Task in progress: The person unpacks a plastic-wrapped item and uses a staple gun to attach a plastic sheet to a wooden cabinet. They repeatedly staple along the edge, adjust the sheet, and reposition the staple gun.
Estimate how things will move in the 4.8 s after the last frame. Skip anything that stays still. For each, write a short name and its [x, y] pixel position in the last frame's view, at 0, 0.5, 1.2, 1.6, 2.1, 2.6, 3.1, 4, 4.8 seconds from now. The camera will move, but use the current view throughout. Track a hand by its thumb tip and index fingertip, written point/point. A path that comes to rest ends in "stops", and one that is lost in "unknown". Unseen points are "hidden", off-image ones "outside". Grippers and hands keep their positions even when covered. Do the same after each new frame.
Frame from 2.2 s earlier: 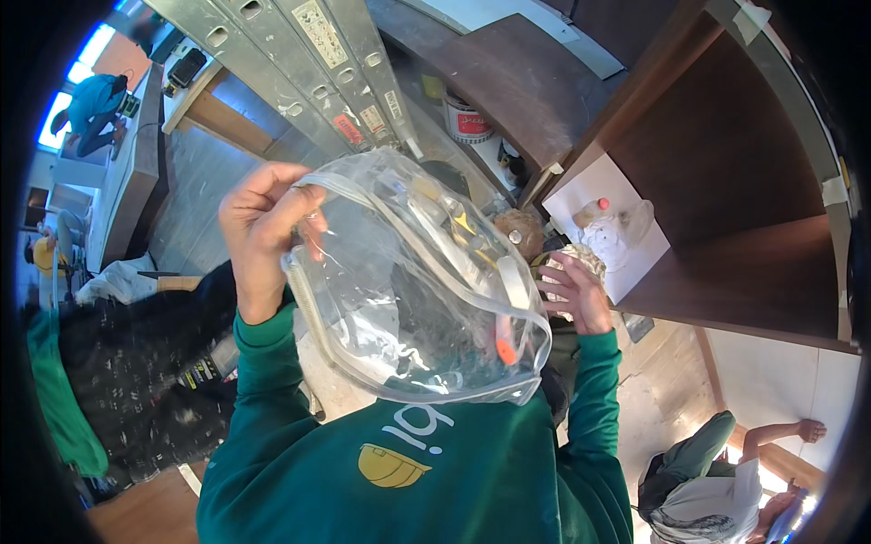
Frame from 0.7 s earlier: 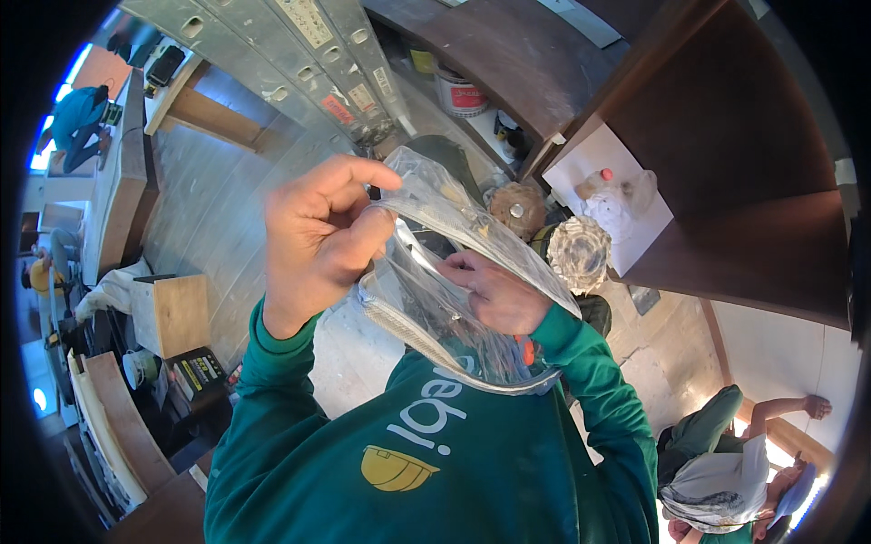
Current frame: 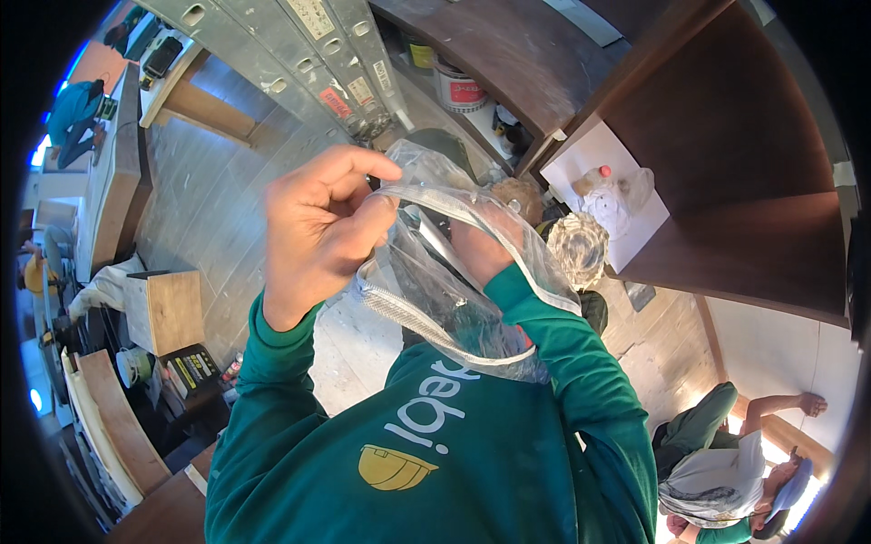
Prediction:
clear plastic zipper pouch: [460, 267] [458, 256] [465, 264] [462, 259] [469, 248] [483, 256] [485, 252] [519, 251] [514, 230]
left hand: [384, 197]/[393, 177] [388, 190]/[397, 168] [388, 205]/[398, 182] [394, 211]/[402, 189] [412, 217]/[422, 193] [415, 218]/[421, 195] [435, 220]/[443, 204] [444, 221]/[457, 188] [443, 137]/[456, 118]
right hand: [458, 215]/[455, 200] [494, 268]/[497, 249] [506, 293]/[503, 270] [491, 259]/[490, 223] [490, 257]/[491, 228] [450, 238]/[446, 221] [450, 253]/[447, 229] [478, 269]/[496, 226] [543, 359]/[598, 328]

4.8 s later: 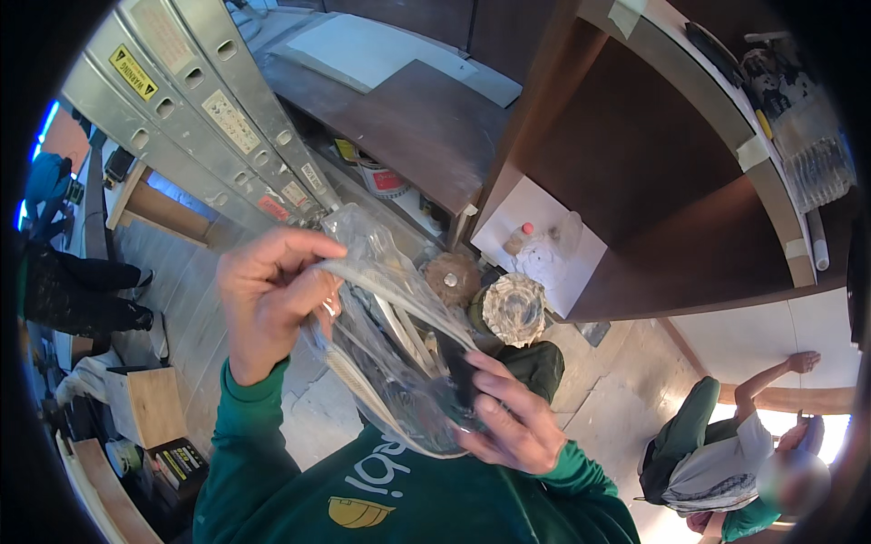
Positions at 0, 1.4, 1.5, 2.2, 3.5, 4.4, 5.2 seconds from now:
clear plastic zipper pouch: [395, 333] [416, 56] [424, 65] [423, 115] [417, 123] [352, 148] [314, 255]
black and silver staple gun: [460, 371] [512, 361] [513, 360] [502, 358] [472, 309] [470, 285] [442, 361]
left hand: [328, 271]/[336, 253] [375, 45]/[373, 33] [373, 62]/[372, 49] [358, 128]/[364, 126] [492, 136]/[499, 120] [386, 109]/[396, 95] [403, 366]/[421, 346]
right hand: [455, 426]/[483, 397] [546, 356]/[521, 342] [544, 355]/[518, 340] [493, 333]/[487, 328] [462, 289]/[460, 285] [462, 258]/[461, 247] [403, 362]/[417, 337]

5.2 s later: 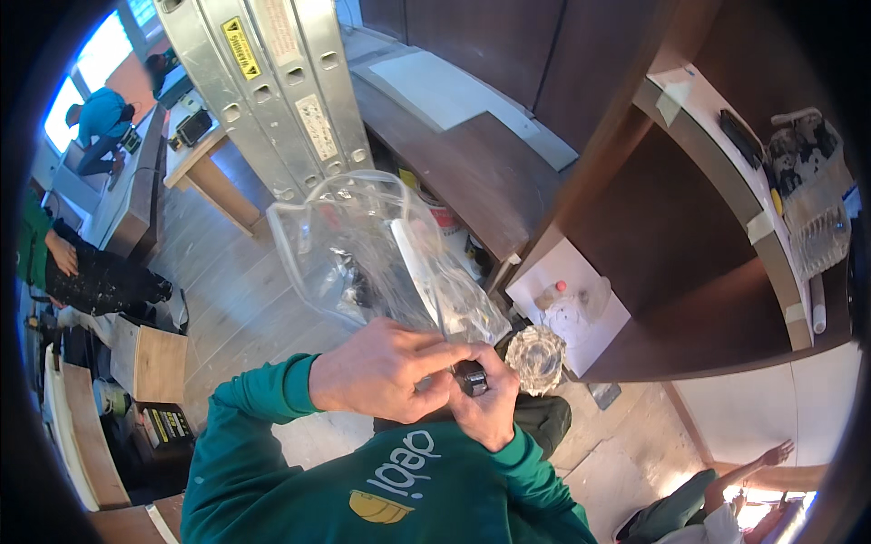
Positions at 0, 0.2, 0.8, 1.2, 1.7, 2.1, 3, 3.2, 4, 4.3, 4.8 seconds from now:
clear plastic zipper pouch: [384, 261] [380, 255] [381, 261] [396, 264] [432, 277] [421, 271] [399, 300] [386, 356] [405, 406] stops
black and silver staple gun: [472, 378] [472, 385] [432, 379] [414, 380] [414, 352] [439, 361] [498, 411] [469, 444] [474, 456] [485, 454] [549, 420]
left hand: [441, 372]/[462, 356] [430, 374]/[445, 367] [409, 347]/[413, 338] [391, 351]/[395, 343] [381, 310]/[388, 307] [412, 334]/[422, 328] [427, 400]/[435, 390] [392, 491]/[389, 473] [420, 426]/[415, 424] [437, 427]/[433, 425] [298, 376]/[291, 362]
right hand: [438, 372]/[455, 353] [434, 377]/[452, 362] [406, 369]/[421, 352] [399, 373]/[407, 359] [403, 362]/[423, 342] [422, 363]/[441, 338] [448, 403]/[459, 387] [424, 471]/[439, 456] [455, 446]/[456, 426] [454, 439]/[462, 428] [522, 407]/[528, 404]

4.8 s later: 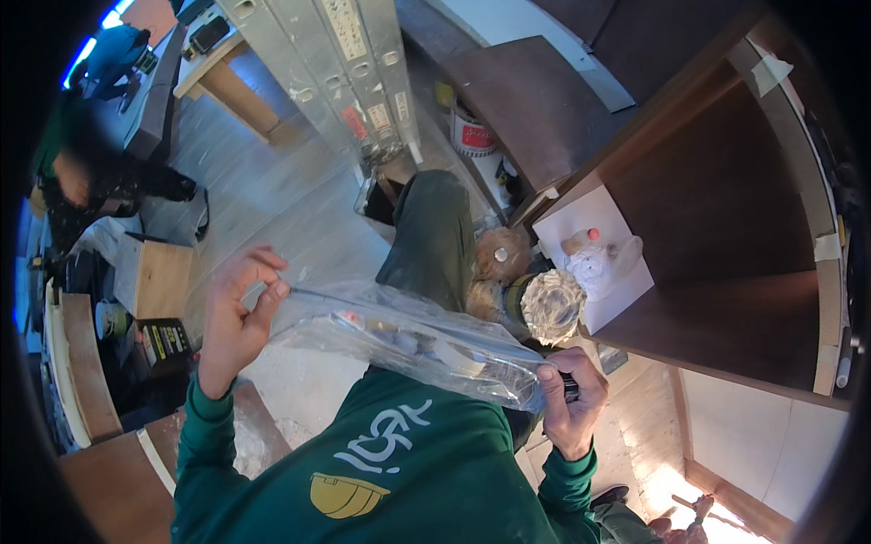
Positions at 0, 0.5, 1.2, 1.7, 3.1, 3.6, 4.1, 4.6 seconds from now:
clear plastic zipper pouch: [408, 343] [396, 324] [554, 52] [547, 73] stops
black and silver staple gun: [566, 388] [565, 360] [525, 412] [572, 339] [529, 371] [522, 344] [520, 270] [527, 250]
left hand: [289, 295]/[282, 278] [360, 293]/[360, 284] [535, 41]/[534, 28] [525, 143]/[514, 149] [532, 189]/[512, 198] [514, 304]/[533, 303] [516, 240]/[525, 235] [496, 152]/[488, 159]
right hand: [540, 366]/[547, 364] [556, 342]/[549, 332] [549, 389]/[534, 390] [601, 344]/[579, 333] [567, 349]/[548, 355] [541, 331]/[502, 315] [514, 286]/[497, 271] [516, 269]/[505, 260]

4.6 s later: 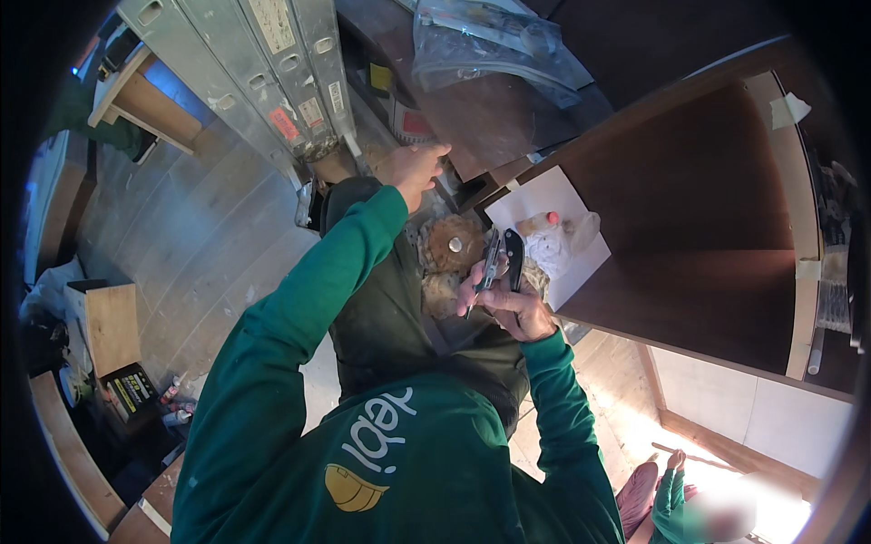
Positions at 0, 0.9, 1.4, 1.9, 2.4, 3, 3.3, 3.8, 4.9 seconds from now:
black and silver staple gun: [501, 264] [498, 254] [493, 252] [492, 208] [484, 200] [479, 190] [479, 189] [479, 189] [473, 193]
left hand: [446, 144]/[435, 150] [461, 146]/[460, 152] [460, 146]/[460, 151] [463, 147]/[457, 150] [463, 148]/[458, 152] [460, 149]/[457, 154] [457, 151]/[456, 157] [459, 147]/[458, 155] [455, 141]/[462, 153]
right hand: [492, 288]/[475, 275] [514, 261]/[478, 271] [538, 240]/[466, 253] [495, 200]/[474, 225] [485, 191]/[474, 217] [470, 188]/[474, 209] [466, 192]/[477, 210] [465, 198]/[479, 213] [464, 195]/[464, 205]

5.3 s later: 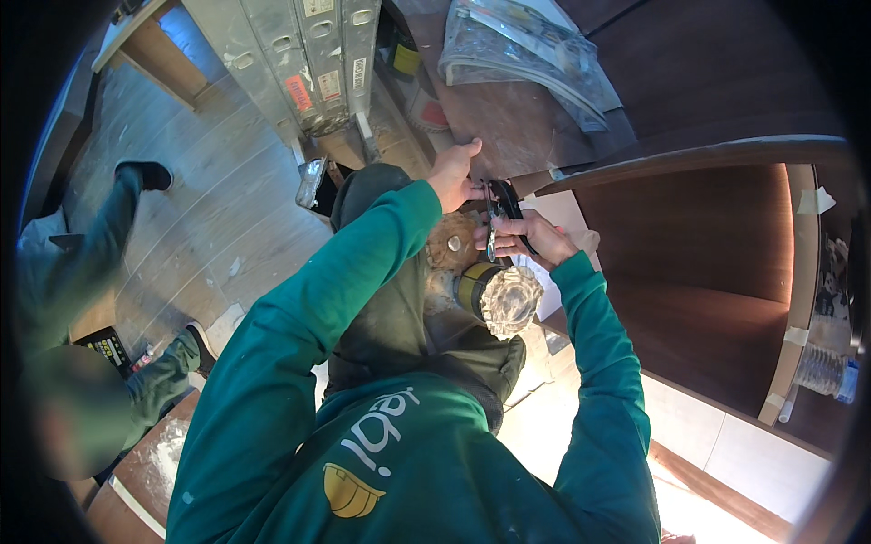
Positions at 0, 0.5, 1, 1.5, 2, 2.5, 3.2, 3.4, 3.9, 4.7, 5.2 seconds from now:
black and silver staple gun: [499, 212] [500, 214] [497, 219] [497, 214] [493, 204] [488, 198] [482, 196] [483, 195] [481, 197] [488, 206] [510, 248]
left hand: [477, 139]/[479, 149] [479, 151]/[482, 162] [477, 156]/[483, 175] [465, 151]/[458, 171] [462, 148]/[456, 167] [462, 146]/[452, 162] [455, 131]/[466, 149] [452, 133]/[462, 149] [450, 130]/[470, 155] [456, 131]/[469, 146] [458, 170]/[463, 177]
right hand: [494, 217]/[484, 222] [496, 220]/[483, 224] [497, 225]/[478, 227] [491, 219]/[483, 223] [484, 208]/[480, 214] [480, 200]/[475, 206] [469, 202]/[471, 212] [470, 198]/[472, 210] [466, 197]/[470, 215] [477, 210]/[476, 218] [501, 249]/[497, 253]

